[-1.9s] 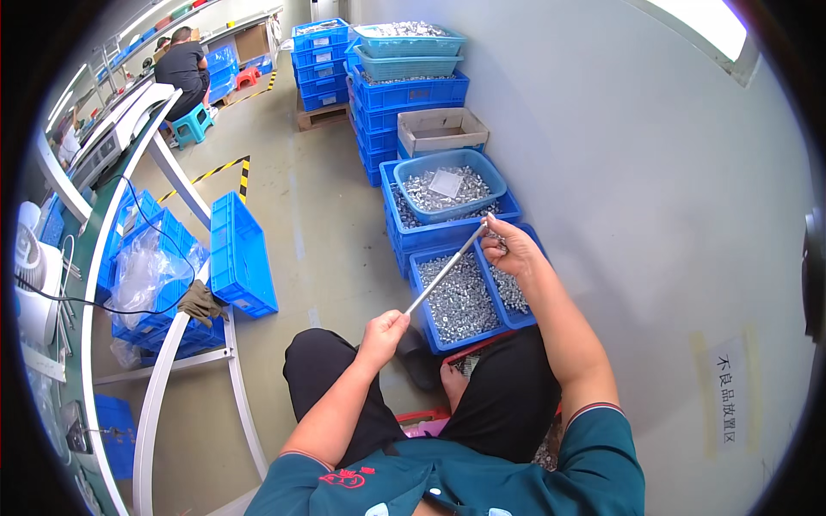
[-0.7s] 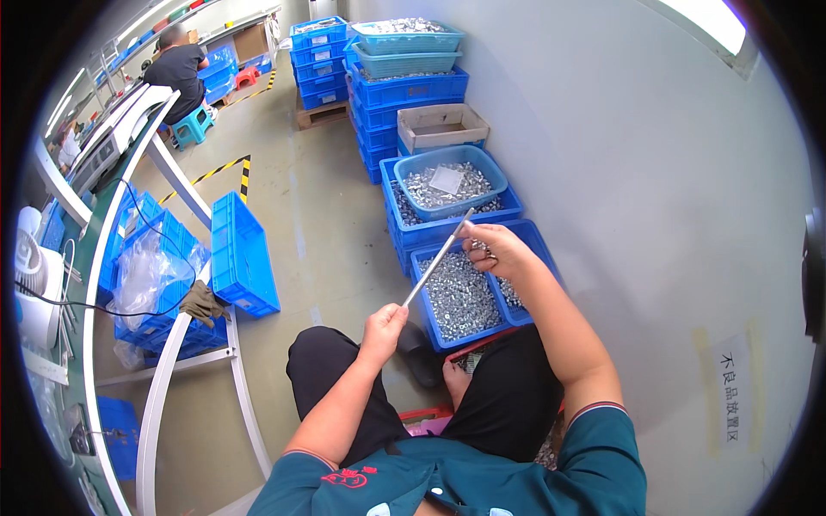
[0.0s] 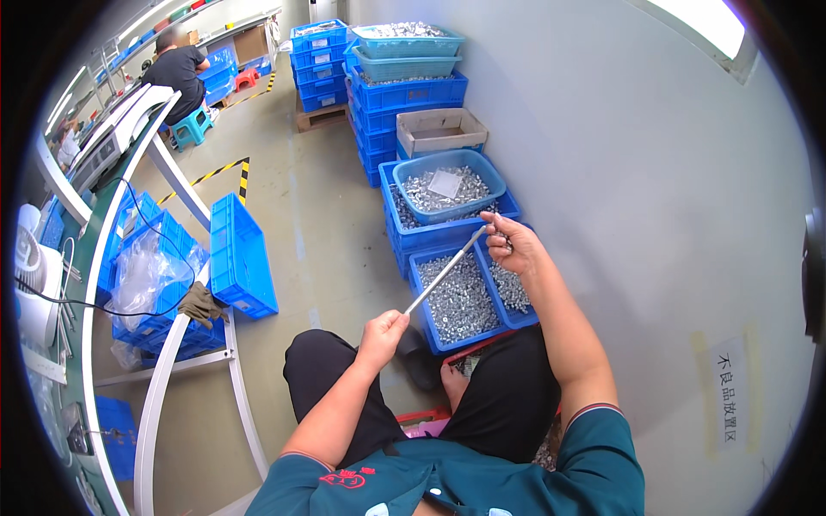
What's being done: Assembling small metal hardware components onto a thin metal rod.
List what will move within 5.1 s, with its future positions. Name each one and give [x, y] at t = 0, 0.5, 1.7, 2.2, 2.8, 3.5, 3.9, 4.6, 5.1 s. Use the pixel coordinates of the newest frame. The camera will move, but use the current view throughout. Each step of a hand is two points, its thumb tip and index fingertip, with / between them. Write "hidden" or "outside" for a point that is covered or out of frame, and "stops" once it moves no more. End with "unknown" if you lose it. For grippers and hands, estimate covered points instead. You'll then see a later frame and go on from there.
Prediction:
handful of small silver metal sleeves: [503, 241] [503, 238] [498, 244] [501, 246] [486, 256] [501, 243] [502, 243] [486, 251] [502, 242]
right hand: [498, 212]/[489, 217] [499, 210]/[491, 220] [488, 220]/[481, 227] [485, 223]/[492, 228] [467, 233]/[467, 236] [493, 217]/[485, 227] [492, 220]/[486, 225] [473, 233]/[468, 238] [493, 216]/[489, 226]

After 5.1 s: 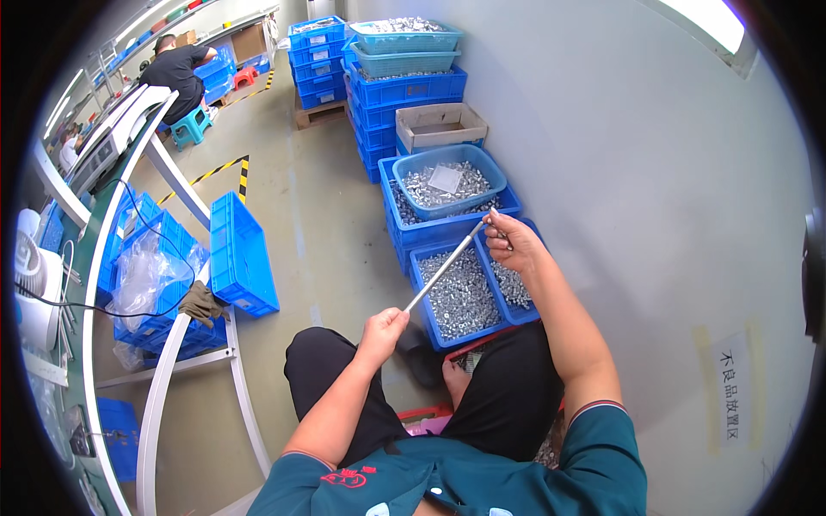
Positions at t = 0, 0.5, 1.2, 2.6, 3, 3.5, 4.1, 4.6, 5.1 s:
thin metal rod: [444, 267] [447, 271] [443, 264] [445, 268] [444, 269] [445, 272] [454, 269] [456, 268] [466, 267]
handful of small silver metal sleeves: [502, 237] [499, 240] [501, 238] [500, 235] [497, 237] [498, 240] [497, 231] [495, 228] [471, 259]
left hand: [405, 313]/[405, 327] [407, 316]/[406, 329] [405, 312]/[403, 327] [406, 312]/[405, 328] [408, 314]/[404, 330] [408, 315]/[406, 330] [416, 314]/[412, 333] [421, 312]/[416, 330] [431, 286]/[440, 315]
right hand: [493, 210]/[489, 221] [486, 213]/[482, 228] [491, 215]/[484, 219] [494, 213]/[486, 220] [491, 219]/[485, 228] [483, 218]/[488, 223] [491, 213]/[496, 218] [493, 220]/[491, 228] [466, 294]/[460, 283]

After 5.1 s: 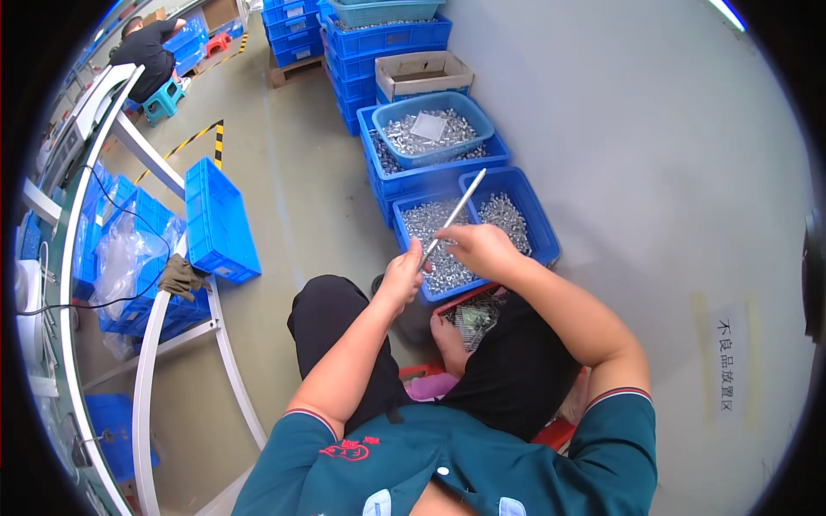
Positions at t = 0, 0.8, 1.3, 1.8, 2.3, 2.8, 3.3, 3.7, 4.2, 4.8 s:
thin metal rod: [452, 218] [479, 277] [440, 223] [416, 219] [415, 231] [421, 234] [420, 235] [421, 234] [419, 238] [421, 244]
handful of small silver metal sleeves: [457, 210] [515, 245] hidden hidden hidden hidden hidden hidden hidden hidden
handful of small silver metal sleeves: hidden hidden hidden hidden hidden hidden [450, 248] [449, 248] [455, 237] [462, 221]
left hand: [414, 239]/[426, 270] [449, 281]/[450, 301] [411, 261]/[418, 282] [390, 261]/[401, 283] [388, 275]/[397, 293] [393, 277]/[401, 294] [391, 278]/[399, 293] [390, 277]/[399, 295] [390, 279]/[395, 296] [387, 284]/[390, 303]
right hand: [452, 248]/[446, 235] [532, 243]/[525, 232] [481, 228]/[485, 239] [453, 220]/[456, 229] [447, 263]/[458, 248] [434, 258]/[440, 254] [450, 236]/[443, 239] [448, 235]/[442, 238] [452, 219]/[443, 223] [455, 202]/[447, 203]

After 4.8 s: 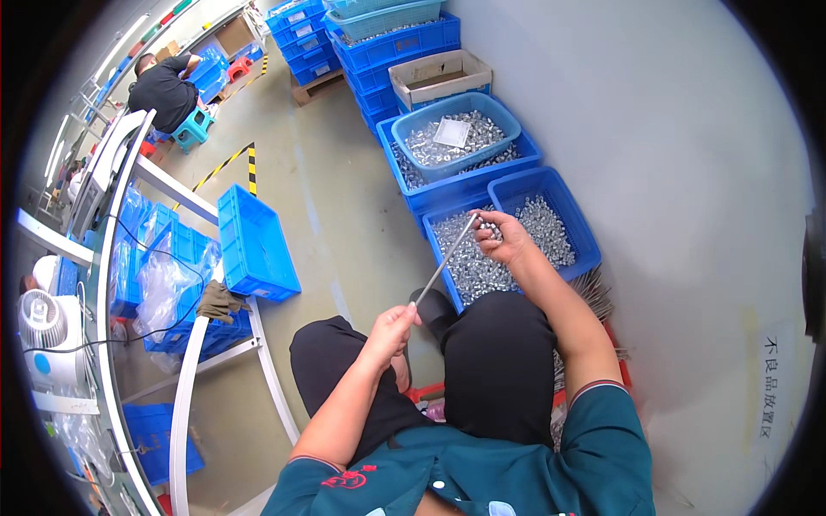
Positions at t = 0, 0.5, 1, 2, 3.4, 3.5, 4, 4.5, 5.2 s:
thin metal rod: [445, 261] [445, 252] [439, 242] [440, 229] [444, 246] [445, 241] [434, 224] [444, 236] [445, 229]
handful of small silver metal sleeves: [492, 231] [493, 211] [494, 194] [495, 204] [507, 206] [507, 206] [499, 207] [498, 200] [487, 224]
left hand: [412, 305]/[416, 323] [408, 303]/[413, 321] [404, 298]/[411, 316] [412, 288]/[418, 302] [405, 294]/[410, 303] [403, 294]/[408, 302] [403, 289]/[410, 303] stops
right hand: [483, 212]/[474, 213] [483, 187]/[476, 196] [480, 166]/[473, 173] [485, 186]/[473, 189] [488, 180]/[482, 188] [485, 179]/[477, 191] [490, 184]/[481, 193] [493, 172]/[481, 181] [466, 207]/[459, 211]

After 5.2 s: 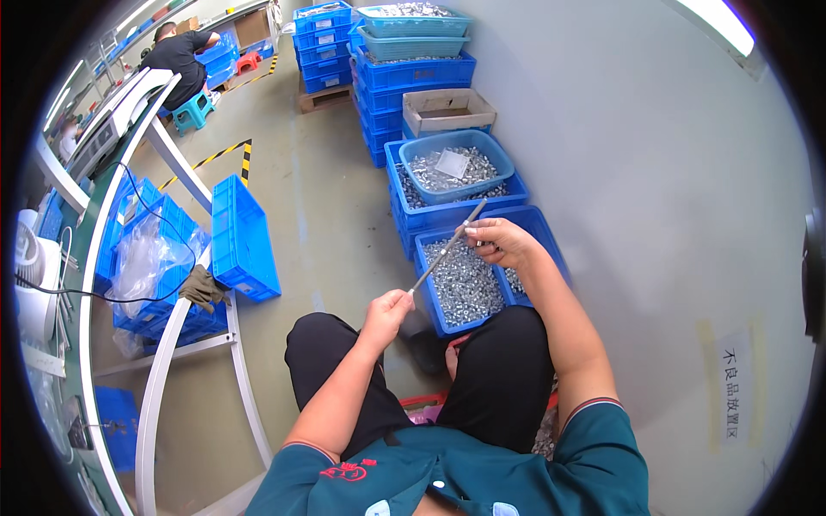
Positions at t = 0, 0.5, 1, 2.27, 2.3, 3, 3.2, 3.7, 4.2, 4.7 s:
handful of small silver metal sleeves: [487, 245] [503, 226] [500, 230] [472, 252] [470, 256] [494, 236] [493, 231] [502, 226] stops
right hand: [471, 228]/[463, 231] [497, 203]/[488, 205] [489, 210]/[483, 213] [454, 237]/[447, 241] [451, 244]/[444, 247] [485, 216]/[478, 219] [489, 211]/[480, 217] [498, 206]/[490, 208] [491, 209]/[482, 216] [493, 210]/[484, 209]

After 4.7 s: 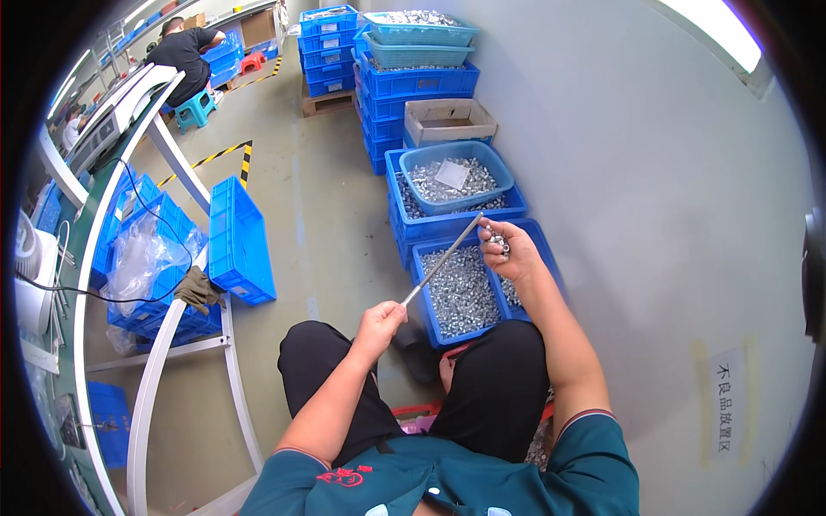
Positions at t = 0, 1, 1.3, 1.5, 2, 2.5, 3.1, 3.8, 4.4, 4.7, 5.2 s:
handful of small silver metal sleeves: [498, 243] [501, 244] [499, 243] [505, 242] [499, 252] [495, 246] [504, 244] [487, 253] [502, 246] [503, 243] [487, 255]
right hand: [492, 223]/[484, 222] [493, 217]/[483, 227] [493, 221]/[481, 224] [498, 218]/[491, 221] [481, 230]/[487, 233] [485, 230]/[480, 226] [493, 216]/[493, 220] [473, 232]/[465, 235] [498, 215]/[490, 224] [497, 212]/[490, 223] [473, 239]/[463, 243]

